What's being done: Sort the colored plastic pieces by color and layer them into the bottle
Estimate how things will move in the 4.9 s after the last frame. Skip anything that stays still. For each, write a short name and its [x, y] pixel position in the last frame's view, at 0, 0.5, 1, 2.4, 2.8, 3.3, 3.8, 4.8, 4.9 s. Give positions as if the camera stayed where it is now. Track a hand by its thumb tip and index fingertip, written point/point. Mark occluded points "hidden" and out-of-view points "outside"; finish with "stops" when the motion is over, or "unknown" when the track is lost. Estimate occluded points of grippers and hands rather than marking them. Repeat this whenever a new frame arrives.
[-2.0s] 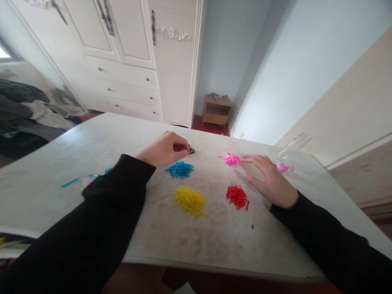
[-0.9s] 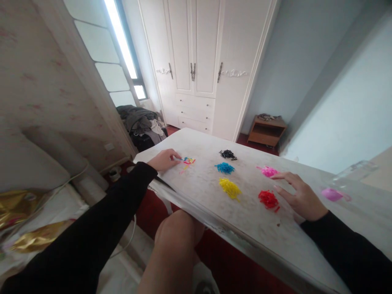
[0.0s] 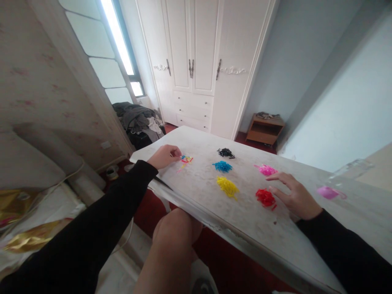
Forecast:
left hand: [181, 158]/[179, 158] [179, 158]/[179, 158] [181, 160]/[181, 161] [184, 161]/[186, 161] [182, 158]/[182, 158] [182, 162]/[181, 161] [184, 161]/[184, 161] [252, 191]/[258, 196] [249, 192]/[256, 196]
right hand: [270, 186]/[267, 181] [269, 187]/[265, 184] [268, 188]/[264, 186] [269, 189]/[265, 189] [269, 190]/[265, 190] [268, 190]/[265, 192] [268, 191]/[264, 192] [268, 189]/[268, 190] [269, 186]/[269, 188]

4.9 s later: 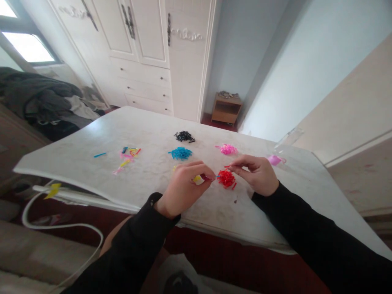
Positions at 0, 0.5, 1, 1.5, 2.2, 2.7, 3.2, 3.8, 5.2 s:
blue plastic piece: [217, 177] [216, 185] [218, 186] [178, 152] hidden hidden hidden hidden hidden
pink plastic piece: [117, 171] [117, 171] [117, 171] [117, 171] [117, 171] [117, 171] [117, 171] [112, 171] [213, 180]
left hand: [209, 179]/[215, 183] [208, 185]/[213, 189] [209, 184]/[212, 188] [177, 152]/[176, 152] [219, 180]/[222, 172] [152, 156]/[149, 154] [110, 159]/[110, 158] [115, 172]/[115, 175] [213, 183]/[213, 186]
right hand: [228, 168]/[229, 169] [226, 174]/[225, 173] [222, 189]/[219, 185] [226, 182]/[222, 183] [224, 188]/[216, 185] [237, 157]/[234, 147] [237, 156]/[235, 150] [236, 157]/[234, 154] [226, 199]/[214, 187]

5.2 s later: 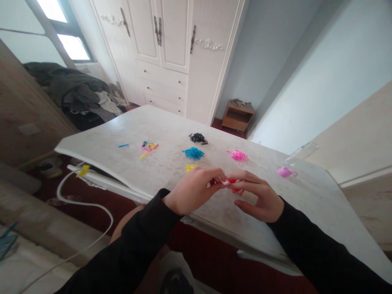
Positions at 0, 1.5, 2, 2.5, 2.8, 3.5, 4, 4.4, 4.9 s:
long blue plastic piece: [123, 145] [123, 145] [123, 145] [123, 145] [123, 145] [161, 146] [187, 147] hidden hidden
pink plastic piece: hidden hidden hidden [136, 149] [144, 147] [161, 142] [193, 145] [207, 156] [220, 171]
left hand: [223, 184]/[223, 187] [161, 159]/[165, 156] [146, 156]/[146, 152] [135, 149]/[138, 150] [117, 140]/[116, 142] [161, 142]/[158, 142] [192, 149]/[193, 143] [206, 157]/[206, 157] [219, 170]/[218, 170]
right hand: [234, 201]/[225, 188] [244, 168]/[242, 164] [242, 170]/[241, 169] [241, 172]/[239, 171] [241, 172]/[239, 171] [242, 171]/[240, 171] [240, 172]/[239, 174] [236, 181]/[231, 177] [230, 198]/[221, 176]

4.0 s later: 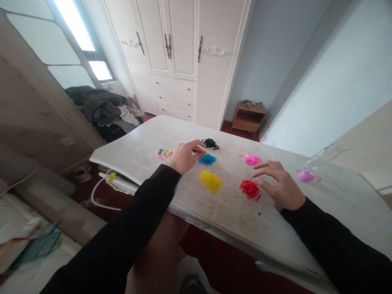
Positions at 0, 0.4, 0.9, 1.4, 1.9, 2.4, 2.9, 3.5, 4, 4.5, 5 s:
pink plastic piece: [205, 151] [220, 161] [234, 176] hidden hidden hidden hidden hidden hidden hidden hidden
yellow plastic piece: hidden hidden hidden hidden hidden hidden hidden hidden hidden [162, 159] [179, 165]
left hand: [205, 155]/[206, 149] [219, 163]/[219, 163] [233, 176]/[233, 176] [226, 170]/[225, 171] [217, 175]/[218, 180] [218, 176]/[217, 182] [197, 158]/[198, 161] [165, 159]/[167, 158] [164, 156]/[165, 158] [160, 161]/[160, 161] [159, 163]/[160, 165]
right hand: [255, 177]/[254, 179] [251, 186]/[246, 183] [246, 204]/[236, 182] [251, 190]/[241, 177] [260, 174]/[254, 165] [261, 169]/[259, 158] [264, 166]/[264, 158] [263, 167]/[264, 159] [263, 168]/[263, 161] [262, 170]/[261, 165] [262, 170]/[261, 165]

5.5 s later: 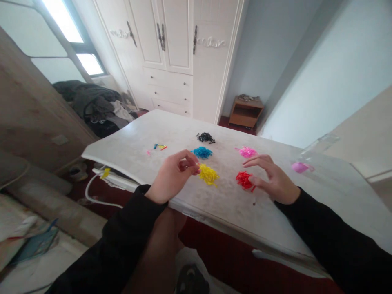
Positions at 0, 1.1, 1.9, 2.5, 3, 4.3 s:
yellow plastic piece: [199, 167] [223, 169] [228, 175] [234, 178] hidden [221, 175]
red plastic piece: hidden [222, 171] [226, 175] [229, 179] [233, 191] [248, 171]
left hand: [201, 167]/[196, 165] [226, 172]/[218, 172] [229, 179]/[222, 175] [231, 182]/[224, 178] [233, 193]/[239, 183] [222, 181]/[222, 181]
right hand: [248, 177]/[244, 170] [259, 156]/[255, 154] [246, 190]/[238, 177] [247, 199]/[235, 180] [245, 198]/[234, 180] [252, 172]/[249, 174]

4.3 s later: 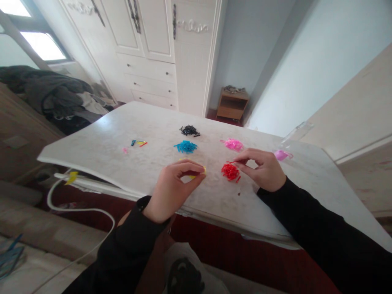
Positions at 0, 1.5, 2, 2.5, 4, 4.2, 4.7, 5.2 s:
yellow plastic piece: [141, 144] [141, 144] [141, 144] [140, 143] [216, 170] [215, 173] [222, 179] [222, 186]
dark blue plastic piece: [134, 142] hidden hidden hidden [210, 170] [209, 171] [217, 179] [222, 183]
left hand: [206, 175]/[206, 175] [139, 146]/[138, 141] [139, 144]/[140, 146] [139, 145]/[143, 143] [218, 172]/[218, 172] [218, 176]/[219, 174] [226, 184]/[223, 184] [228, 186]/[225, 190]
right hand: [236, 164]/[233, 165] [236, 166]/[233, 168] [234, 166]/[232, 170] [234, 167]/[232, 170] [236, 161]/[236, 164] [234, 163]/[234, 166] [228, 183]/[226, 179] [228, 184]/[227, 186]

